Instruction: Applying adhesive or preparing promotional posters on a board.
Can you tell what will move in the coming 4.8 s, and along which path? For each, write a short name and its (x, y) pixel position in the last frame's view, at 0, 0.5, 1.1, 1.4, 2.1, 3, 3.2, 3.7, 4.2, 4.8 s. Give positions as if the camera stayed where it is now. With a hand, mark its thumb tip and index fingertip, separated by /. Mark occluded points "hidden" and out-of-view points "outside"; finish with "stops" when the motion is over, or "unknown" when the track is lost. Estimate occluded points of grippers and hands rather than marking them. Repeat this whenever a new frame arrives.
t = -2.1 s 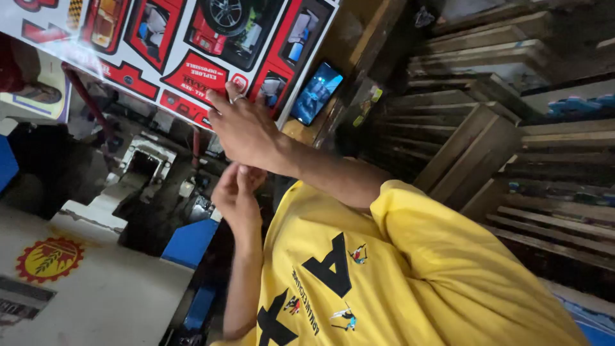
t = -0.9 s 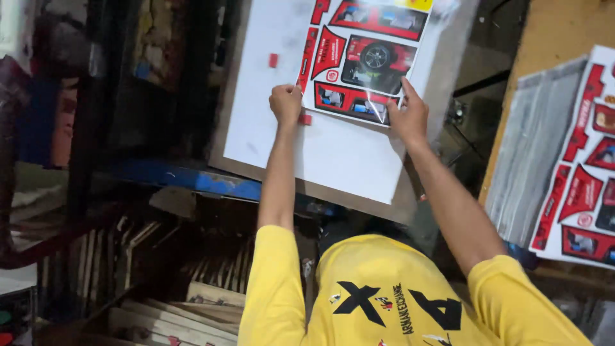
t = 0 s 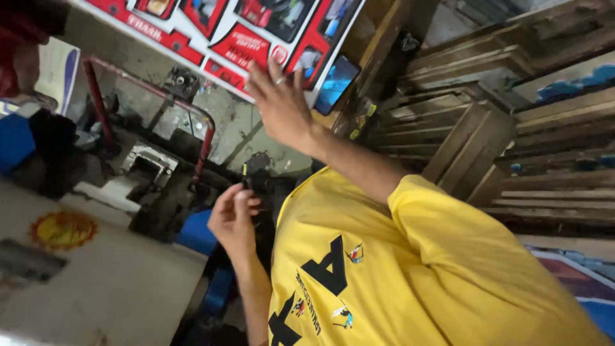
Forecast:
red car sticker sheet: (240, 34) (174, 68) (137, 120) (95, 113) (4, 196) (4, 196) (4, 196) (4, 196) hidden hidden
red car sticker sheet: hidden hidden outside outside outside (215, 14) (204, 55) (137, 90) (94, 107) hidden
left hand: (241, 194)/(238, 186) (215, 151)/(229, 139) (152, 191)/(150, 179) (123, 174)/(142, 174) (110, 246)/(103, 242) (237, 119)/(246, 117) (217, 107)/(203, 95) (155, 157)/(168, 153) (113, 146)/(126, 155) (233, 198)/(233, 189)
right hand: (268, 110)/(250, 77) (218, 150)/(198, 119) (253, 68)/(235, 49) (211, 84)/(190, 53) (224, 92)/(205, 80) (239, 114)/(221, 86) (270, 42)/(269, 14) (251, 42)/(223, 10) (178, 84)/(150, 57) (288, 72)/(282, 40)

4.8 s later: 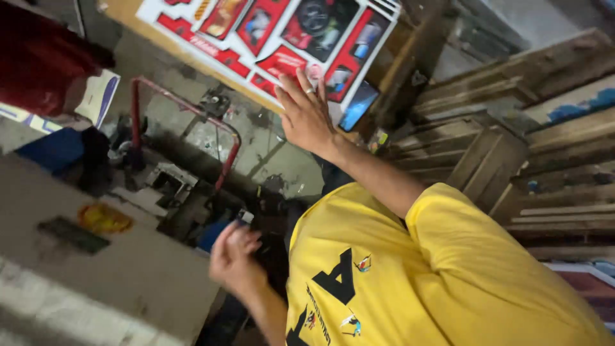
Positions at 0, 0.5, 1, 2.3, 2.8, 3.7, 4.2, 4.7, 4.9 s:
red car sticker sheet: (274, 38) (229, 33) (180, 98) outside hidden hidden hidden hidden hidden
red car sticker sheet: hidden hidden hidden outside (210, 42) (95, 127) (105, 125) (47, 218) hidden
red car sticker sheet: hidden hidden hidden hidden hidden (268, 41) (268, 41) (268, 41) (295, 12)
left hand: (232, 236)/(232, 227) (271, 168)/(275, 163) (190, 157)/(168, 142) (89, 270)/(96, 261) (260, 173)/(260, 169) (126, 209)/(132, 200) (118, 180)/(126, 183) (102, 269)/(97, 263) (201, 217)/(202, 205)
right hand: (283, 115)/(276, 89) (254, 143)/(248, 130) (275, 86)/(271, 59) (238, 110)/(221, 90) (246, 134)/(231, 114) (221, 103)/(205, 91) (171, 127)/(150, 101) (209, 108)/(194, 96) (269, 80)/(263, 48)

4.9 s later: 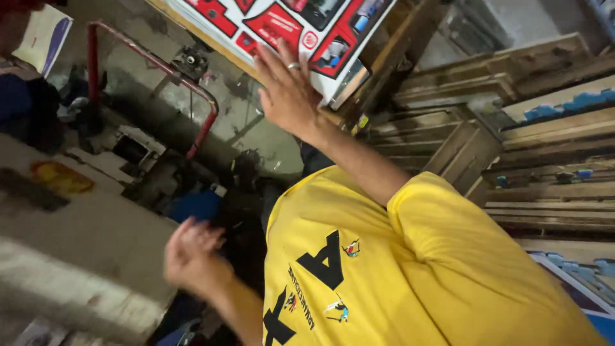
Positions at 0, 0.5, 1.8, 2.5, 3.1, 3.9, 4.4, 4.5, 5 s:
red car sticker sheet: (288, 29) (189, 59) (58, 130) hidden hidden outside hidden hidden hidden
red car sticker sheet: hidden hidden (329, 21) (241, 6) (181, 26) (105, 87) (78, 109) (85, 103) hidden
red car sticker sheet: hidden hidden hidden hidden hidden outside outside outside (280, 8)
left hand: (179, 247)/(181, 232) (244, 160)/(250, 156) (78, 179)/(89, 184) (218, 197)/(216, 190) (226, 129)/(236, 128) (125, 172)/(143, 171) (102, 171)/(111, 179) (108, 185)/(113, 195) (242, 190)/(239, 183)
right hand: (257, 96)/(251, 63) (229, 134)/(214, 115) (150, 124)/(130, 101) (246, 100)/(238, 69) (222, 122)/(203, 100) (214, 63)/(192, 36) (164, 109)/(139, 88) (167, 118)/(140, 100) (268, 92)/(262, 56)

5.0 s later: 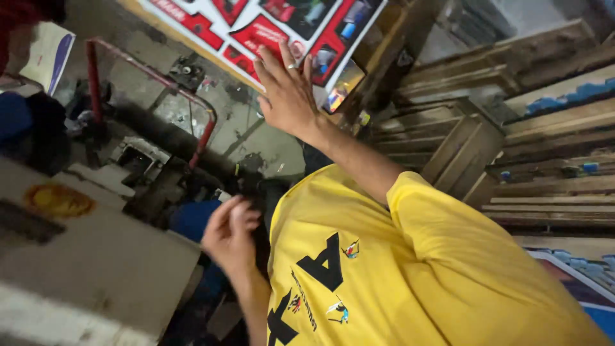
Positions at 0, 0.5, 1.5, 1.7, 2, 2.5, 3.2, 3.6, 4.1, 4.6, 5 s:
red car sticker sheet: (269, 29) (183, 58) (1, 207) outside (16, 164) hidden hidden hidden hidden hidden hidden
red car sticker sheet: hidden hidden (253, 66) (253, 66) (253, 66) (212, 31) (175, 19) (177, 76) (95, 92) (1, 135) hidden
red car sticker sheet: hidden hidden hidden hidden hidden hidden hidden hidden outside outside (267, 12)
left hand: (232, 209)/(230, 201) (240, 168)/(245, 162) (86, 203)/(99, 196) (65, 199)/(73, 195) (75, 209)/(85, 217) (206, 215)/(204, 205) (220, 149)/(217, 143) (169, 141)/(151, 121) (109, 168)/(115, 169) (91, 233)/(77, 232) (244, 182)/(241, 174)
right hand: (261, 101)/(253, 63) (215, 145)/(202, 128) (155, 109)/(125, 77) (123, 125)/(93, 96) (130, 150)/(97, 140) (238, 117)/(227, 86) (209, 127)/(194, 97) (256, 49)/(253, 26) (159, 103)/(136, 80) (188, 116)/(162, 105) (268, 92)/(255, 56)

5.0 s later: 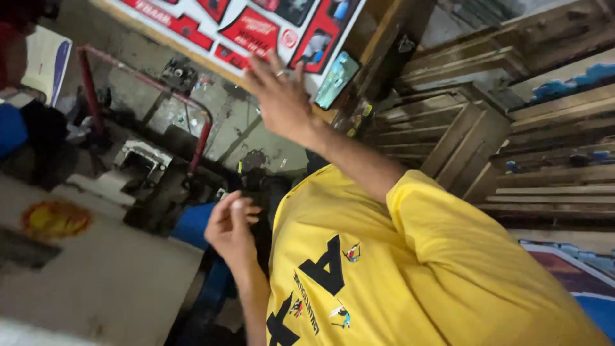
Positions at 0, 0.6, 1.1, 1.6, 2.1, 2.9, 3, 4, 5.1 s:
red car sticker sheet: (255, 29) (177, 51) (167, 89) (71, 120) outside hidden hidden hidden hidden
red car sticker sheet: hidden hidden hidden outside outside (189, 63) (175, 70) (103, 77) hidden
red car sticker sheet: hidden hidden hidden hidden hidden hidden hidden outside (180, 25)
left hand: (235, 202)/(233, 193) (232, 146)/(233, 139) (135, 152)/(122, 137) (84, 181)/(92, 181) (68, 253)/(71, 248) (252, 150)/(258, 146) (229, 135)/(241, 133) (94, 171)/(105, 170) (237, 174)/(236, 167)
right hand: (263, 106)/(248, 70) (214, 131)/(199, 114) (249, 35)/(248, 26) (141, 110)/(113, 63) (183, 122)/(150, 115) (229, 123)/(220, 108) (222, 130)/(204, 107) (150, 92)/(128, 64) (236, 114)/(219, 90)

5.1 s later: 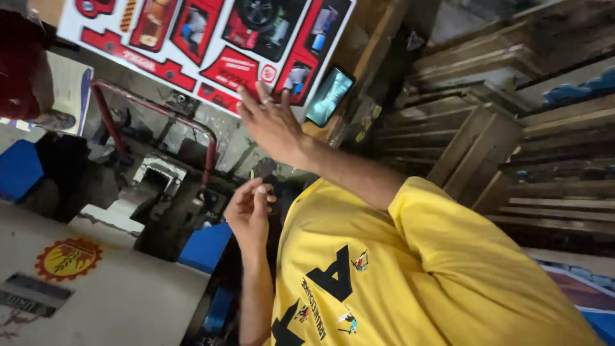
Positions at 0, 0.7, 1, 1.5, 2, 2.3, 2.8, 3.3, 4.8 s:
red car sticker sheet: (211, 43) (178, 78) (134, 120) (93, 132) (3, 199) hidden hidden hidden hidden
red car sticker sheet: hidden hidden (312, 28) (312, 28) (312, 28) (252, 77) (175, 99) (135, 160) hidden
red car sticker sheet: hidden hidden hidden hidden hidden hidden hidden (266, 70) (241, 59)
left hand: (261, 188)/(260, 180) (210, 138)/(194, 123) (160, 185)/(156, 172) (107, 179)/(115, 180) (110, 273)/(101, 265) (247, 221)/(245, 212) (216, 164)/(230, 160) (132, 217)/(113, 201) (220, 214)/(218, 206)
right hand: (260, 127)/(244, 102) (279, 56)/(271, 12) (257, 73)/(240, 56) (163, 134)/(139, 93) (208, 140)/(182, 127) (260, 129)/(248, 100) (211, 154)/(195, 129) (238, 109)/(233, 92) (250, 114)/(243, 82)

